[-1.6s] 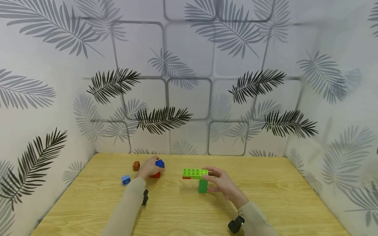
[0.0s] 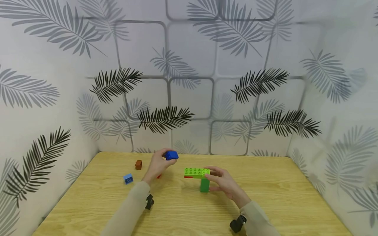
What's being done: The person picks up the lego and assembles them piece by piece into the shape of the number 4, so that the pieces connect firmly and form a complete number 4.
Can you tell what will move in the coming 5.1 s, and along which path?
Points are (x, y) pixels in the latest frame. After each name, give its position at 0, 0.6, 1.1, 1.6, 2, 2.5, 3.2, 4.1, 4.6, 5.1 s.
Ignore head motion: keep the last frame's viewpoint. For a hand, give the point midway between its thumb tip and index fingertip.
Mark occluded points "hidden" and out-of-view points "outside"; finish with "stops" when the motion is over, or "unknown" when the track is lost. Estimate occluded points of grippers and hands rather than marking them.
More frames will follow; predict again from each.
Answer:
dark blue lego block: (172, 155) (183, 158) (192, 160) (200, 165) (203, 167) stops
left hand: (178, 153) (189, 155) (194, 154) (203, 159) (205, 161) (205, 162) (207, 165) (201, 162) (188, 161) (170, 160)
right hand: (204, 167) (204, 167) (205, 167) (205, 166) (205, 166) (205, 167) (207, 162) stops

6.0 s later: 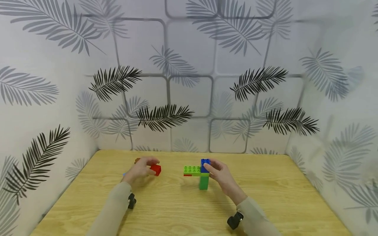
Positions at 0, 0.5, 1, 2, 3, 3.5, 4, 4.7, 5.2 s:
red lego block: (156, 170) (157, 169) (160, 162) (172, 158) (187, 165) stops
left hand: (161, 163) (162, 164) (165, 158) (177, 152) (191, 160) (191, 164) stops

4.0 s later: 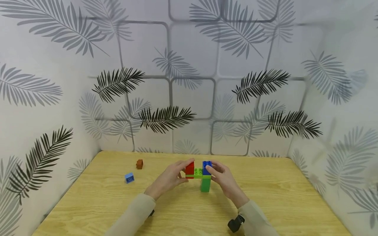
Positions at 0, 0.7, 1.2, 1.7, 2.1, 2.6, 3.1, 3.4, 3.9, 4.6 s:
left hand: (192, 166) (192, 166) (193, 165) (193, 164) (190, 163) (177, 160) (160, 151) (154, 151) (148, 155) (147, 159)

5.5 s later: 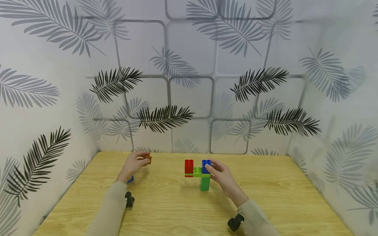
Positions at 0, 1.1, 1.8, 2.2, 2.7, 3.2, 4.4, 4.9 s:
brown lego brick: (148, 159) (165, 154) (180, 154) (192, 155) (202, 156) (205, 158) (206, 161) (206, 163)
left hand: (154, 153) (170, 150) (184, 151) (194, 151) (203, 152) (206, 155) (207, 160) (207, 160)

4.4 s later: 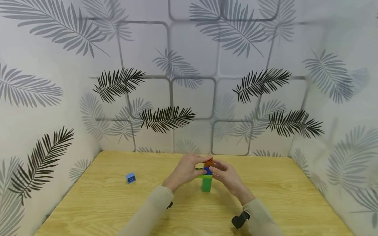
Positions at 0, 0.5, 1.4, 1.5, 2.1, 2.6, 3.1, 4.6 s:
light blue lego brick: (131, 178) (131, 178) (131, 178) (131, 178) (131, 178) (131, 178) (131, 178) (138, 173)
left hand: (209, 161) (209, 161) (193, 157) (190, 156) (168, 154) (155, 155) (146, 161) (146, 167)

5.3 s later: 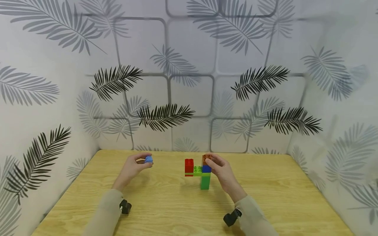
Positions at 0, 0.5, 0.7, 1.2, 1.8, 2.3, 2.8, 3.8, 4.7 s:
dark blue lego block: (206, 169) (206, 169) (206, 169) (206, 169) (206, 169) (206, 169) (206, 169) (205, 169) (201, 162)
light blue lego brick: (149, 159) (158, 156) (162, 156) (173, 157) (184, 158) (189, 160) (188, 161) (188, 161) (185, 154)
left hand: (157, 155) (164, 152) (167, 152) (177, 152) (187, 154) (191, 155) (191, 159) (191, 158) (186, 153)
right hand: (206, 154) (206, 153) (206, 153) (206, 154) (206, 154) (206, 153) (206, 154) (206, 156) (203, 163)

